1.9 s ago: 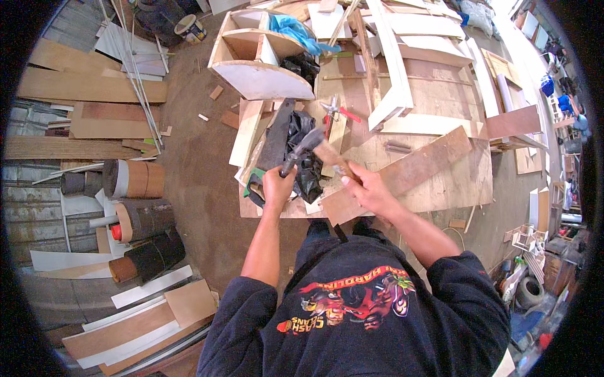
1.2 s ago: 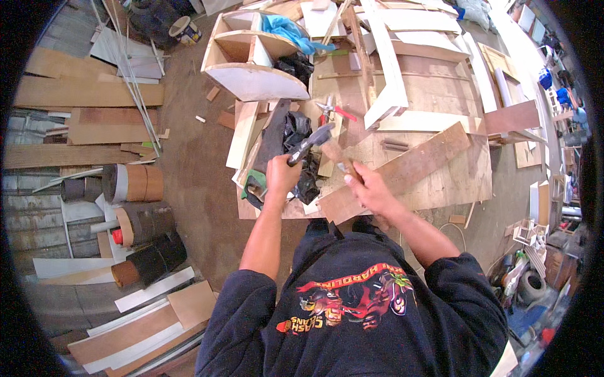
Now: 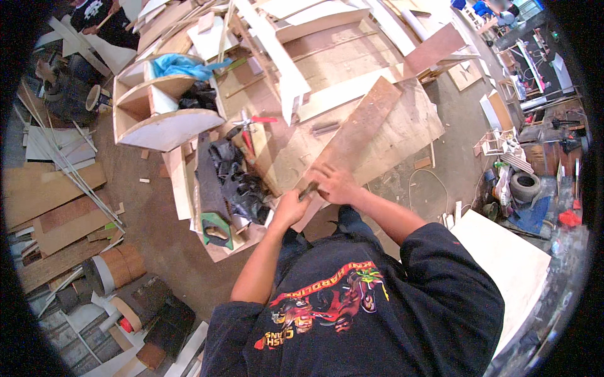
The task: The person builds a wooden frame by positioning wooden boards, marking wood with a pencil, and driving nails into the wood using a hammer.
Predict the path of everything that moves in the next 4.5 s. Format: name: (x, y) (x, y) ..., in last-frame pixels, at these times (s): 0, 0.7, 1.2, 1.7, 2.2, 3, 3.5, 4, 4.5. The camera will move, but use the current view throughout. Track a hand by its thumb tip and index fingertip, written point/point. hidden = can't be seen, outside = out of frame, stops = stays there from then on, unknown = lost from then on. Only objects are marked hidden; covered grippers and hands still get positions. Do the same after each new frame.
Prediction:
dark-handled chisel: (303, 195) (305, 181) (287, 190) (297, 175) (312, 150) (330, 157) (339, 161) stops
long brown plywood board: (351, 139) (351, 139) (351, 139) (353, 134) (391, 148) (393, 128) (395, 98) (366, 58) (354, 50)
small gray-brown block: (326, 127) (314, 130) hidden hidden hidden hidden hidden hidden hidden
left hand: (312, 193)/(303, 193) (305, 181)/(301, 189) (292, 189)/(289, 197) (298, 177)/(297, 183) (303, 153)/(301, 157) (323, 156)/(314, 152) (332, 108)/(326, 103) (269, 91)/(265, 89) (241, 82)/(239, 81)
right hand: (320, 185)/(313, 169) (323, 130)/(322, 125) (286, 152)/(290, 145) (333, 159)/(334, 150) (396, 131)/(399, 131) (416, 100)/(423, 103) (416, 70)/(428, 75) (431, 28)/(434, 16) (455, 35)/(452, 33)

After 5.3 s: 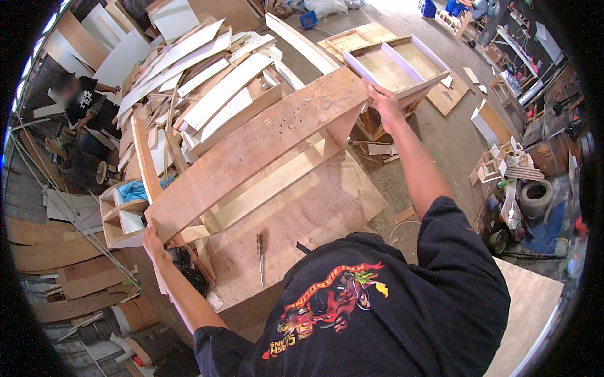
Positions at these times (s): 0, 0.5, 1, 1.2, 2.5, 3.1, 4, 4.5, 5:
long brown plywood board: (253, 148) (246, 154) (246, 156) (244, 158) (268, 137) (278, 126) (287, 117) (261, 131) (226, 275)
left hand: (150, 222)/(152, 218) (155, 236)/(158, 226) (167, 244)/(168, 231) (167, 244)/(167, 233) (235, 178)/(206, 163) (352, 123)/(335, 77) (329, 107)/(306, 72) (272, 111)/(238, 128) (226, 282)/(206, 300)
right hand: (369, 87)/(362, 81) (375, 89)/(368, 88) (382, 82)/(381, 81) (381, 82)/(380, 82) (353, 113)/(356, 102) (347, 119)/(355, 103) (340, 126)/(352, 105) (348, 117)/(359, 98) (311, 203)/(311, 176)

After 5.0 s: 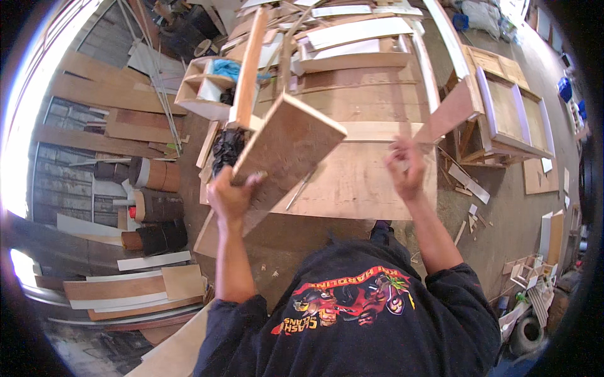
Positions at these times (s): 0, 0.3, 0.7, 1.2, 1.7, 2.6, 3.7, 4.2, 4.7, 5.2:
long brown plywood board: (269, 170) (251, 223) (223, 258) (215, 229) (207, 214) (265, 231) (338, 204) (348, 200) (352, 208) (362, 212)
red-handled snips: hidden (269, 125) (269, 125) (267, 126) (249, 117) (296, 244) (395, 233) (400, 216) (399, 225) (410, 237)
left hand: (264, 175)/(236, 180) (253, 235)/(233, 241) (218, 273)/(226, 248) (211, 236)/(213, 219) (209, 220)/(210, 203) (273, 246)/(280, 204) (351, 215)/(357, 173) (350, 219)/(361, 175) (352, 228)/(369, 185) (357, 232)/(375, 190)
right hand: (383, 161)/(397, 139) (280, 215)/(282, 199) (215, 235)/(215, 234) (273, 130)/(275, 121) (258, 121)/(263, 119) (318, 250)/(295, 240) (381, 245)/(391, 212) (399, 233)/(411, 210) (395, 239)/(404, 224) (398, 251)/(412, 236)

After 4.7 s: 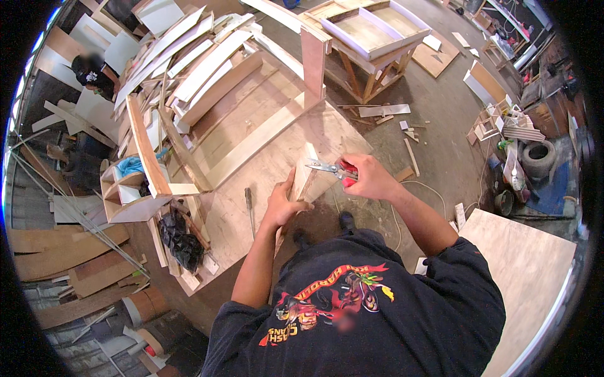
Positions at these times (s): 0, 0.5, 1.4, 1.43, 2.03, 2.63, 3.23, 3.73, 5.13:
long brown plywood board: (295, 195) (307, 192) (303, 184) (296, 181) (247, 183) (315, 188) (286, 185) (230, 221) (210, 226)
red-handled snips: (339, 171) (360, 172) (368, 155) (369, 157) (383, 173) (422, 162) (384, 134) (327, 157) hidden
left hand: (309, 209)/(294, 168) (316, 210)/(302, 168) (313, 200)/(301, 163) (306, 196)/(295, 161) (151, 199)/(161, 157) (203, 215)/(207, 201) (208, 238)/(211, 226) (169, 291)/(170, 273) (157, 305)/(160, 290)
right hand: (347, 184)/(343, 167) (360, 191)/(360, 172) (360, 175)/(362, 159) (360, 174)/(360, 158) (372, 171)/(374, 169) (409, 165)/(400, 154) (369, 159)/(352, 128) (318, 161)/(325, 157) (248, 211)/(242, 199)

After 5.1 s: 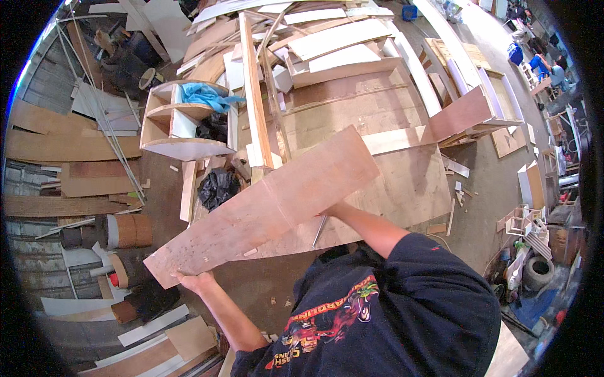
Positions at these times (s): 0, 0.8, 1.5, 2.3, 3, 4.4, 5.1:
dark-handled chisel: (321, 228) (321, 228) (321, 228) (331, 216) (256, 161) hidden (243, 151)
long brown plywood board: (269, 207) (229, 258) (192, 177) (196, 171) (198, 170) (204, 179) (225, 200)
left hand: (169, 272)/(176, 253) (134, 290)/(134, 273) (151, 143)/(152, 143) (274, 219)/(261, 203) (283, 236)/(277, 224) (213, 198)/(200, 200) (221, 208)/(229, 204)
right hand: (311, 206)/(309, 190) (346, 215)/(332, 193) (261, 213)/(269, 212) (331, 202)/(342, 196) (264, 165)/(265, 156) (257, 203)/(261, 193) (295, 210)/(298, 204)

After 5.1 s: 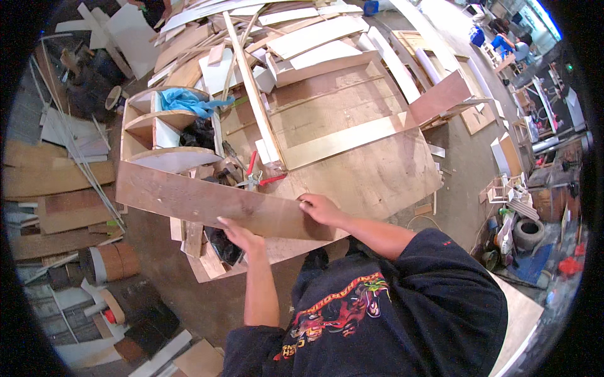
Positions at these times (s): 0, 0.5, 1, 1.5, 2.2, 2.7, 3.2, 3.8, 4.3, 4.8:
long brown plywood board: (225, 207) (332, 207) (375, 195) stops
shallow wooden box with white lining: (323, 68) (323, 68) (323, 68) (323, 68) (321, 76) (321, 52) (299, 13) stops
wide white panel: (323, 55) (323, 55) (323, 55) (323, 55) (323, 55) (317, 46) (284, 0) (281, 12) stops
weathered wooden slat: (264, 109) (264, 109) (264, 109) (264, 109) (264, 109) (264, 109) (258, 99) (252, 88) (249, 93) (246, 103)
small lilac wood block: (261, 106) (261, 106) (261, 106) (261, 106) (261, 106) (261, 106) (261, 106) (261, 106) (261, 106) (254, 74)
left hand: (221, 217)/(226, 213) (340, 219)/(343, 225) (302, 210)/(300, 214) (291, 186)/(277, 194) (282, 105)/(281, 118) (276, 75)/(277, 77) (252, 33)/(252, 39) (257, 104)/(248, 113) (258, 110)/(251, 121) (256, 120)/(250, 131)
right hand: (298, 208)/(298, 202) (382, 178)/(386, 181) (408, 172)/(411, 171) (390, 134)/(393, 127) (349, 58)/(342, 62) (346, 51)/(341, 52) (319, 11)/(316, 15) (277, 106)/(265, 109) (269, 113)/(256, 104) (264, 78)/(252, 72)

